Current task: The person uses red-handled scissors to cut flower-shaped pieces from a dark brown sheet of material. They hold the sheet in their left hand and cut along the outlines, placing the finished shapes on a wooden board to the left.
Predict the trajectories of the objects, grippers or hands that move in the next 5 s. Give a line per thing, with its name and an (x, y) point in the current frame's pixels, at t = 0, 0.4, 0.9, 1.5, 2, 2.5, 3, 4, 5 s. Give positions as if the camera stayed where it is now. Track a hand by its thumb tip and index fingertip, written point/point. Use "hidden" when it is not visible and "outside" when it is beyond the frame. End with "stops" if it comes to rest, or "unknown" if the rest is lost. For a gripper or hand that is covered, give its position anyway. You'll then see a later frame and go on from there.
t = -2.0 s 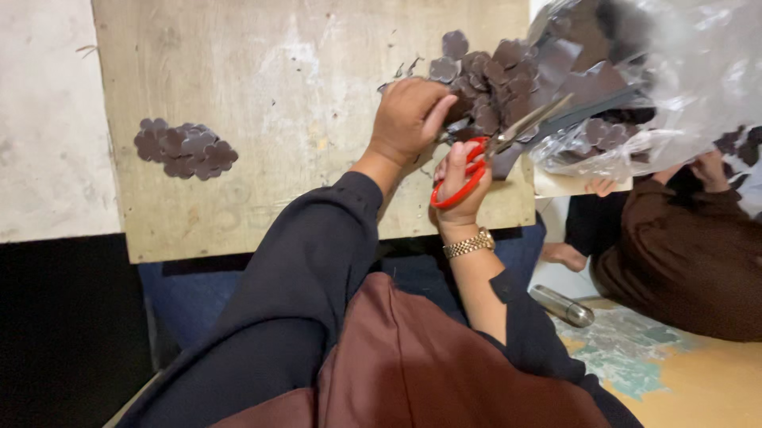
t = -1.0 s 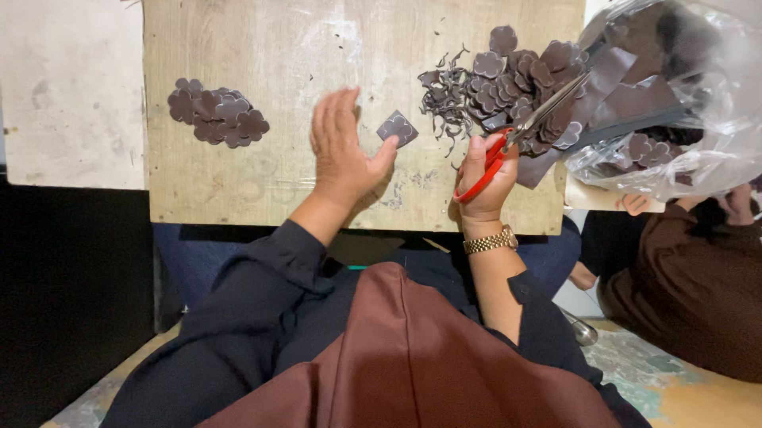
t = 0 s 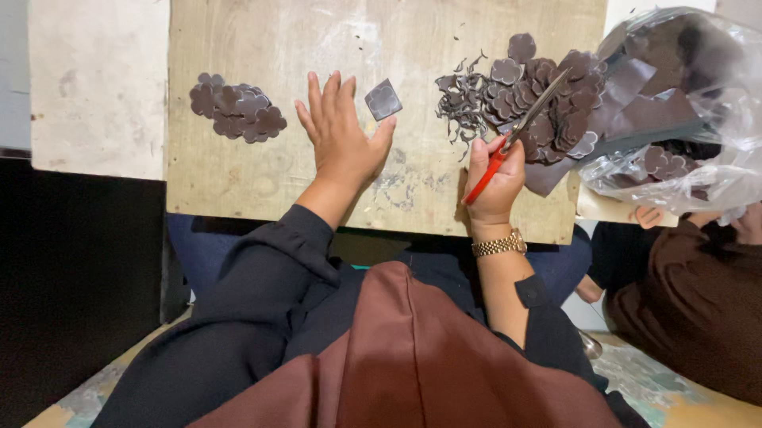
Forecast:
red-handled scissors: (506, 145) (500, 147) (500, 147) (498, 147) (493, 150) (471, 166) (443, 197) (447, 190) (446, 189)
small dark brown square with flower outline: (383, 100) (383, 100) (385, 121) (384, 120) (382, 110) (423, 66) (429, 119) (441, 126) (442, 126)
left hand: (390, 123)/(349, 81) (383, 120)/(368, 91) (374, 147)/(367, 106) (390, 136)/(378, 108) (377, 112)/(371, 93) (403, 89)/(396, 46) (419, 130)/(406, 105) (424, 133)/(403, 139) (426, 135)/(405, 141)
right hand: (478, 140)/(487, 148) (472, 139)/(483, 149) (471, 141)/(482, 151) (470, 141)/(482, 151) (467, 142)/(479, 150) (465, 206)/(438, 169) (438, 260)/(405, 192) (446, 249)/(411, 177) (452, 219)/(414, 214)

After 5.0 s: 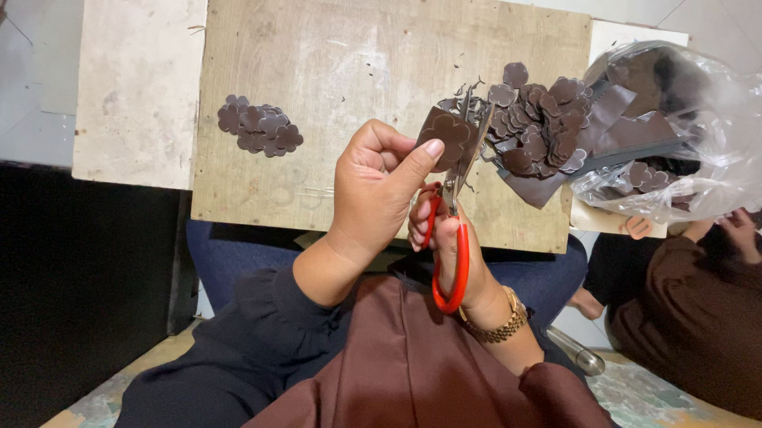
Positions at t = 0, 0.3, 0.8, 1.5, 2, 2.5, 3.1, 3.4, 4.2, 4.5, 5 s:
red-handled scissors: (449, 196) (449, 196) (444, 196) (440, 197) (436, 200) (434, 204) (434, 203) (434, 205) (437, 201) stops
small dark brown square with flower outline: (445, 139) (443, 138) (433, 136) (425, 137) (424, 140) (426, 151) (422, 148) (426, 154) (427, 150) (433, 155) (434, 158)
left hand: (431, 147)/(412, 152) (429, 145)/(410, 147) (421, 143)/(402, 148) (414, 141)/(399, 143) (412, 143)/(397, 141) (416, 157)/(402, 153) (411, 152)/(397, 148) (417, 159)/(401, 157) (419, 155)/(403, 153) (422, 163)/(405, 161) (425, 167)/(407, 159)
right hand: (455, 222)/(419, 220) (455, 220)/(424, 222) (450, 224)/(423, 225) (446, 225)/(424, 230) (442, 228)/(423, 233) (442, 230)/(417, 236) (444, 228)/(424, 237) (442, 234)/(415, 232) (445, 223)/(425, 230) (444, 232)/(409, 206) (454, 238)/(408, 214)

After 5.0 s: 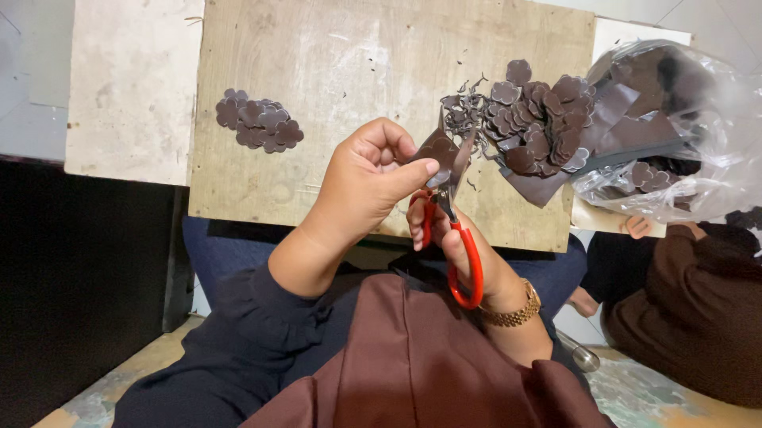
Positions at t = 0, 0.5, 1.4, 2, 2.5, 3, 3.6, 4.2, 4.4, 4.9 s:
small dark brown square with flower outline: (437, 156) (433, 160) (438, 167) (439, 174) (441, 170) (434, 168) (425, 164) (416, 157) stops
left hand: (427, 165)/(410, 157) (428, 168)/(411, 158) (435, 170)/(433, 164) (436, 176)/(432, 175) (440, 172)/(433, 176) (430, 169)/(425, 171) (419, 160)/(416, 164) (413, 151)/(414, 155) (410, 150)/(411, 155) (421, 156)/(413, 160)
right hand: (457, 238)/(409, 212) (451, 242)/(410, 218) (462, 248)/(413, 203) (465, 233)/(417, 215) (453, 222)/(424, 219) (451, 221)/(427, 226) (448, 223)/(427, 229) (444, 223)/(431, 234) (442, 226)/(430, 239) (447, 220)/(424, 234)

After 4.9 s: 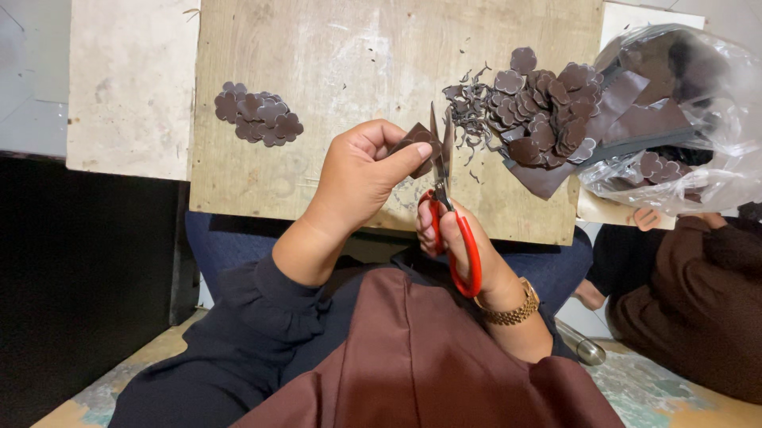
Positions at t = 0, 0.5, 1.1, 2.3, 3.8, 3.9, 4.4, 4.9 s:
small dark brown square with flower outline: (417, 150) (413, 151) (407, 143) (424, 135) (418, 138) (419, 136) (418, 143) (419, 143)
left hand: (423, 148)/(415, 153) (419, 149)/(412, 149) (415, 142)/(412, 142) (428, 148)/(432, 146) (420, 145)/(425, 149) (418, 142)/(424, 147) (421, 150)/(418, 161) (419, 149)/(421, 158)

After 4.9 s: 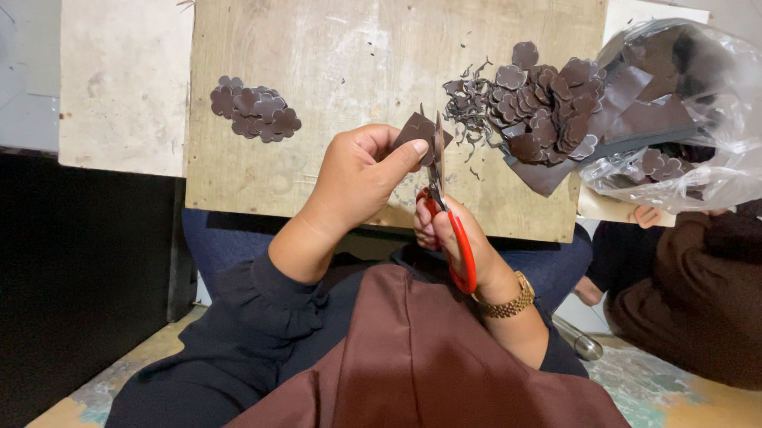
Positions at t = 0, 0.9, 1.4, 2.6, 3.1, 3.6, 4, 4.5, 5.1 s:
red-handled scissors: (435, 191) (438, 191) (443, 195) (444, 193) (450, 179) (443, 183) (447, 184) (446, 185) (451, 178)
small dark brown square with flower outline: (419, 139) (425, 143) (433, 151) (427, 154) (431, 130) (425, 139) (434, 140) (430, 139) (439, 137)
left hand: (419, 145)/(421, 155) (424, 152)/(424, 159) (429, 158)/(426, 153) (426, 153)/(429, 155) (429, 132)/(433, 136) (426, 139)/(428, 143) (435, 138)/(440, 142) (433, 135)/(432, 146) (437, 140)/(439, 148)
right hand: (442, 216)/(425, 224) (445, 218)/(426, 222) (457, 225)/(415, 198) (455, 221)/(415, 200) (467, 215)/(419, 198) (453, 216)/(416, 203) (455, 215)/(419, 200) (453, 211)/(421, 215) (448, 193)/(426, 208)

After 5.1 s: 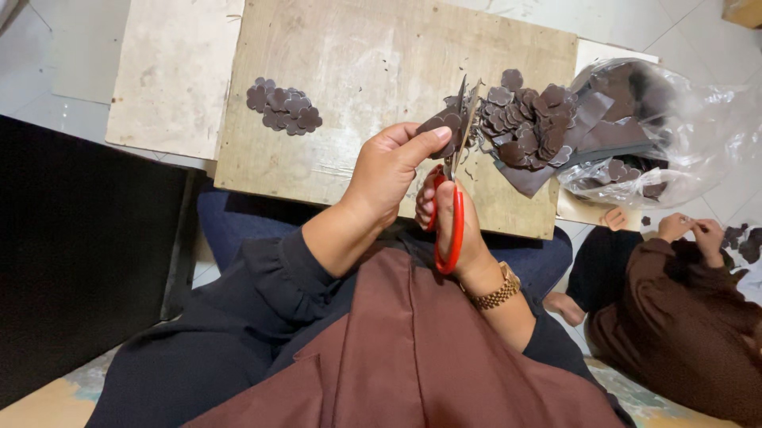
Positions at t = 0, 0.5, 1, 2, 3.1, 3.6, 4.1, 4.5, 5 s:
red-handled scissors: (449, 170) (446, 168) (443, 169) (435, 173) (436, 172) (435, 169) (432, 182) stops
small dark brown square with flower outline: (441, 133) (436, 132) (430, 130) (417, 130) (417, 118) (416, 114) (414, 123) stops
left hand: (439, 135)/(440, 143) (439, 131)/(438, 139) (427, 129)/(428, 133) (416, 125)/(419, 127) (417, 122)/(421, 128) (417, 116)/(422, 125) (414, 127)/(423, 129) (414, 128)/(420, 139) (420, 131)/(425, 135)
right hand: (446, 182)/(426, 197) (449, 180)/(427, 195) (442, 183)/(426, 201) (435, 188)/(424, 208) (435, 186)/(427, 209) (435, 179)/(425, 202) (435, 191)/(416, 218) stops

